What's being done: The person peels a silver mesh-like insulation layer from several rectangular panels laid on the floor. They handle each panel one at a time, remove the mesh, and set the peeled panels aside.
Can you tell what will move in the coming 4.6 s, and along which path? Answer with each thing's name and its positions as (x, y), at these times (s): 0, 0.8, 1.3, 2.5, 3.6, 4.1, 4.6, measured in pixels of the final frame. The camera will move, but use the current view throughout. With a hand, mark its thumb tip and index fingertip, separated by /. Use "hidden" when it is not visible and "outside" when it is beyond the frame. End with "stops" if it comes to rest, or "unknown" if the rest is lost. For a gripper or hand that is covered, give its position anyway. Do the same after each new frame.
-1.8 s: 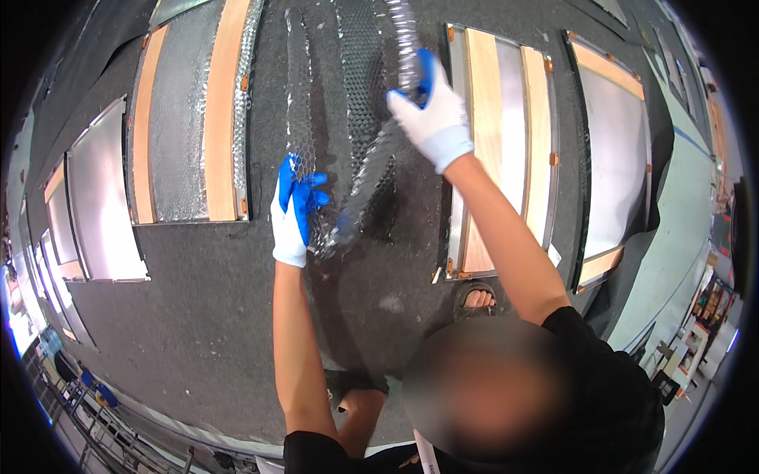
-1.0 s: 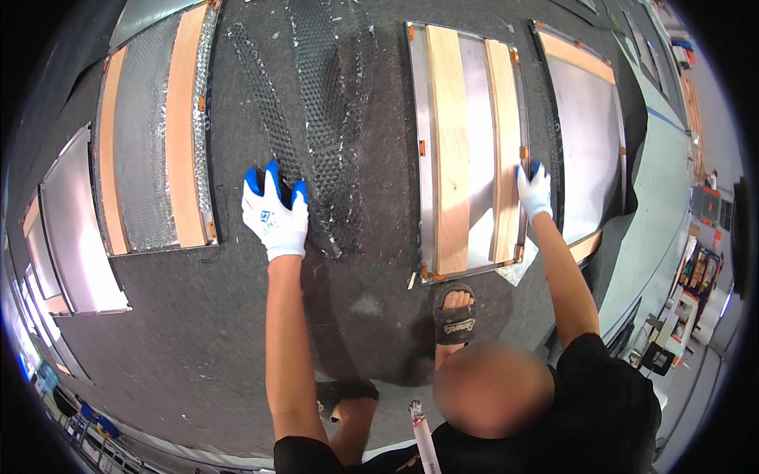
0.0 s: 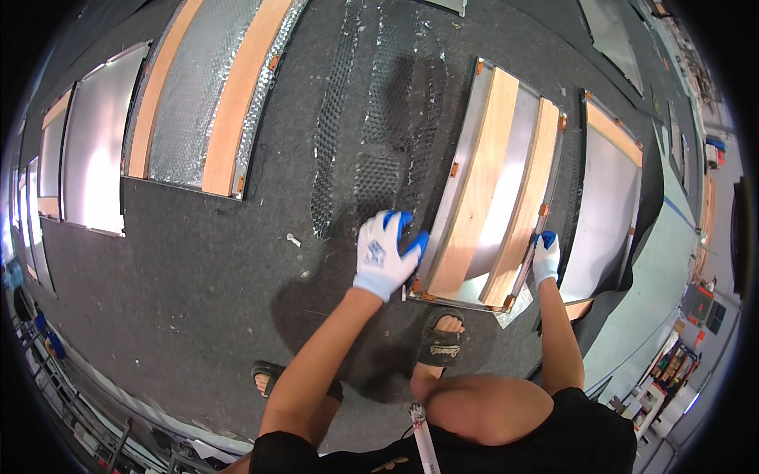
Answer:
narrow metal panel with two wooden slats: (498, 187) (521, 191) (386, 115) (378, 91) stops
wide metal panel with two wooden slats: (208, 89) (208, 89) (208, 89) (208, 89) (208, 89) (227, 78) (210, 109)
left hand: (420, 239)/(404, 217) (390, 232)/(389, 198) (300, 151)/(294, 133) (109, 168)/(116, 162) (132, 218)/(127, 200) (152, 115)/(145, 122) (131, 130)/(150, 137)
right hand: (540, 236)/(539, 236) (588, 227)/(576, 216) (477, 138)/(461, 133) (269, 202)/(300, 165) (284, 119)/(297, 105) (292, 118)/(310, 118) (327, 123)/(332, 123)

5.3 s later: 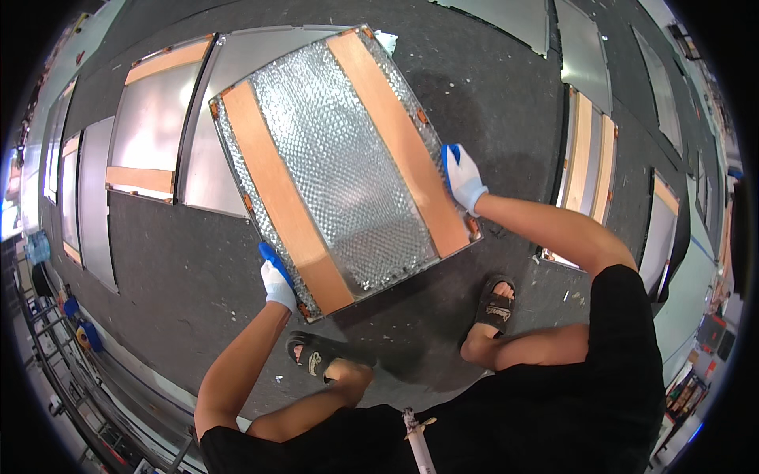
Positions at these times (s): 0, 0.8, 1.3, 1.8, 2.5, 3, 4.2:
wide metal panel with two wooden slats: (338, 172) (331, 187) (329, 181) (323, 179) (325, 184) (318, 181) (318, 187)
narrow silver mesh strip: (420, 133) (412, 157) (409, 149) (408, 146) (410, 143) (480, 122) (539, 175)
left hand: (265, 246)/(287, 243) (257, 264)/(279, 259) (259, 260)/(280, 255) (257, 259)/(280, 252) (260, 260)/(283, 254) (256, 260)/(277, 253) (255, 260)/(274, 254)
right hand: (447, 148)/(447, 153) (414, 164)/(420, 149) (406, 161)/(418, 156) (410, 159)/(416, 158) (408, 160)/(417, 149) (488, 128)/(485, 129) (526, 132)/(541, 125)

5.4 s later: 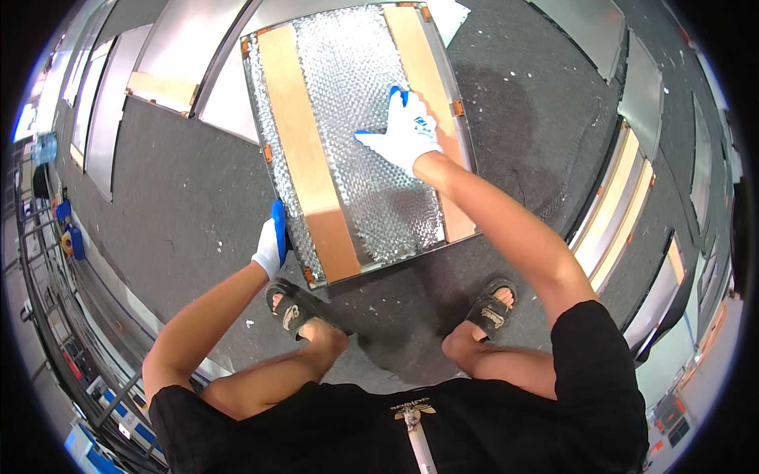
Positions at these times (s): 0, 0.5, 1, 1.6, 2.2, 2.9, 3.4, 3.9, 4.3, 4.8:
wide metal panel with two wooden slats: (358, 136) (356, 140) (350, 138) (347, 132) (360, 137) (358, 132) (358, 126) (355, 129) (351, 128) (355, 119)
wide silver mesh sheet: (362, 136) (362, 140) (359, 130) (535, 143) (538, 135) stops
narrow silver mesh strip: (276, 160) (276, 160) (276, 160) (276, 160) (276, 160) (271, 153) (273, 154) (270, 150) (268, 151) (294, 161)
left hand: (277, 201)/(296, 205) (277, 200)/(292, 203) (264, 200)/(281, 196) (252, 193)/(270, 193) (263, 195)/(282, 198) (254, 189)/(285, 185) (259, 188)/(289, 187) (254, 190)/(284, 185) (249, 192)/(283, 186) (251, 185)/(281, 183)
right hand: (365, 137)/(401, 90) (370, 100)/(397, 92) (375, 81)/(387, 72) (578, 130)/(581, 126) (477, 139)/(479, 112) (288, 204)/(281, 202) (281, 208)/(285, 202) (280, 207)/(276, 198) (275, 209)/(278, 201) (310, 229)/(298, 210)

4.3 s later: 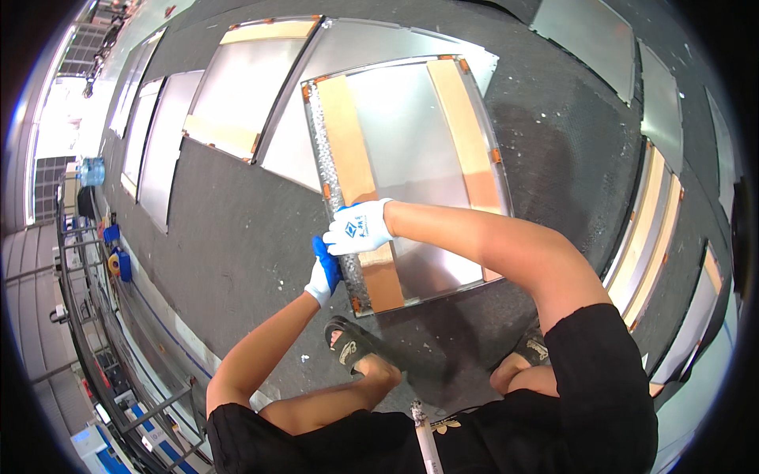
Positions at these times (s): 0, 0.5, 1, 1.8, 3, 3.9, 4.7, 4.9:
wide metal panel with two wooden slats: (406, 178) (408, 170) (401, 177) (369, 180) (514, 137) (565, 168) (569, 158) (569, 158)
narrow silver mesh strip: (333, 199) (366, 209) (552, 130) (530, 161) hidden hidden hidden hidden
left hand: (314, 236)/(344, 232) (316, 230)/(343, 228) (307, 222)/(327, 224) (274, 228)/(292, 230) (388, 132)/(390, 129) (498, 137)/(495, 126) (544, 199)/(550, 177) (515, 212)/(516, 198)
right hand: (341, 252)/(344, 245) (378, 268)/(368, 252) (543, 154)/(541, 141) (516, 178)/(535, 151) (599, 205)/(587, 202) (614, 216)/(617, 217) (554, 198)/(561, 183) (551, 227)/(566, 213)

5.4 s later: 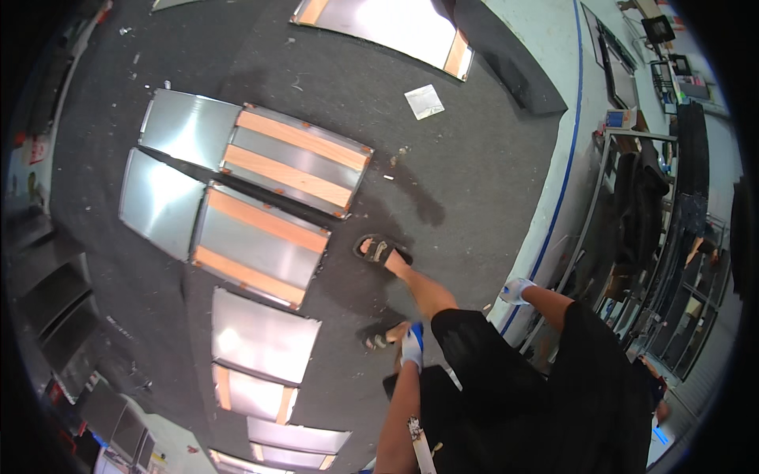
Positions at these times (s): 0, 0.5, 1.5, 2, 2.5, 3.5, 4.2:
small square metal scraper: (423, 102) (423, 102) (423, 102) (423, 102) (421, 111) (603, 228) (596, 250)
right hand: (498, 292)/(506, 290) (502, 320)/(499, 318) (551, 230)/(551, 237) (444, 122)/(447, 113) (426, 113)/(419, 97) (616, 230)/(610, 239) (605, 254)/(596, 259)

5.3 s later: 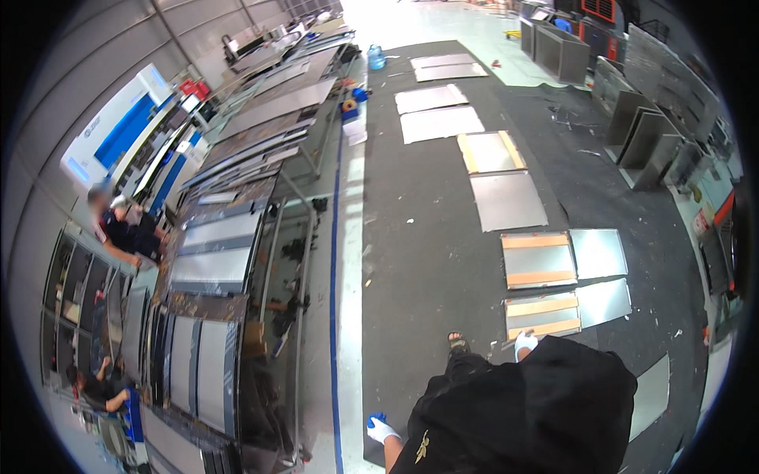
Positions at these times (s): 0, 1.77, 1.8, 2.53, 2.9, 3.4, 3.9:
small square metal scraper: (519, 340) (440, 182) (436, 182) (381, 212) (411, 208) (355, 272) (329, 401)
left hand: (371, 418)/(374, 417) (363, 289)/(368, 294) (370, 300)/(377, 304) (440, 349)/(442, 343) (414, 379)/(413, 376) (453, 401)/(454, 399) (508, 394)/(506, 391)
right hand: (524, 329)/(524, 337) (442, 180)/(449, 186) (436, 181)/(444, 186) (383, 209)/(395, 210) (410, 208)/(417, 210) (351, 269)/(359, 264) (328, 401)/(332, 392)

